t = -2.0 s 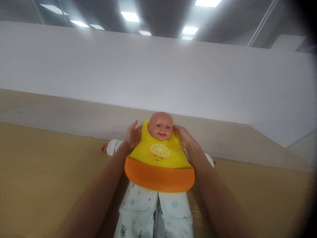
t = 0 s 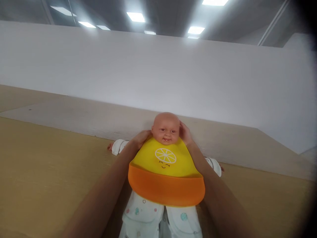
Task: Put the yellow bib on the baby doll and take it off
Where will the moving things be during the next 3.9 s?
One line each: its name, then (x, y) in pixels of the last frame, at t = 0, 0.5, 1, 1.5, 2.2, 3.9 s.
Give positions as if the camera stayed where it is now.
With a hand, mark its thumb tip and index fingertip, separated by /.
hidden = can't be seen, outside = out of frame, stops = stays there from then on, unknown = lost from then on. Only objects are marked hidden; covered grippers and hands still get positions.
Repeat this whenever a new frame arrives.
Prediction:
left hand: (157, 134)/(161, 136) (157, 130)/(163, 131) (156, 135)/(158, 129) (156, 135)/(156, 131) (156, 136)/(158, 129) (151, 140)/(157, 134)
right hand: (176, 120)/(172, 120) (176, 121)/(170, 120) (177, 121)/(173, 120) (177, 121)/(171, 121) (178, 122)/(172, 123) (179, 134)/(174, 126)

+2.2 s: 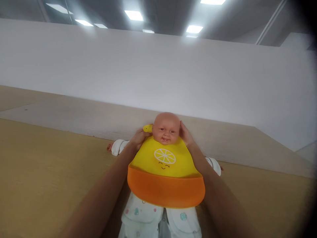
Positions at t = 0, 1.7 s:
right hand: (177, 122)/(171, 122) (178, 133)/(174, 126)

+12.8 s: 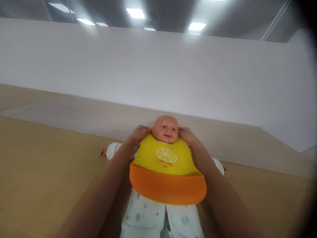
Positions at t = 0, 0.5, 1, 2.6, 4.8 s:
baby doll in white pajamas: (165, 181) (165, 182) (165, 188) stops

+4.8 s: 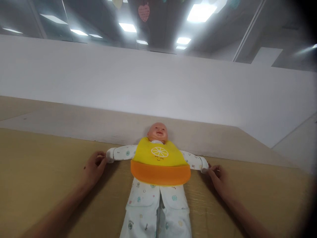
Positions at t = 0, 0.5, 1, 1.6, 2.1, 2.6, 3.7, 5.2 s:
right hand: (208, 168)/(211, 172) (192, 197)/(196, 205) (192, 192)/(197, 199) (208, 171)/(207, 164) (210, 168)/(206, 163) (208, 167)/(204, 163) (212, 166)/(207, 163) (212, 167)/(213, 163)

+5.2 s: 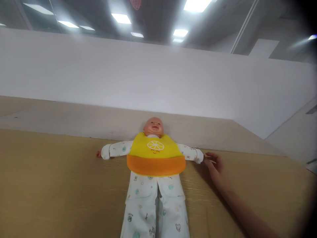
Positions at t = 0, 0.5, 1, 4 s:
right hand: (205, 158)/(207, 155) (203, 162)/(203, 157) (191, 186)/(189, 187) (169, 119)/(161, 123)

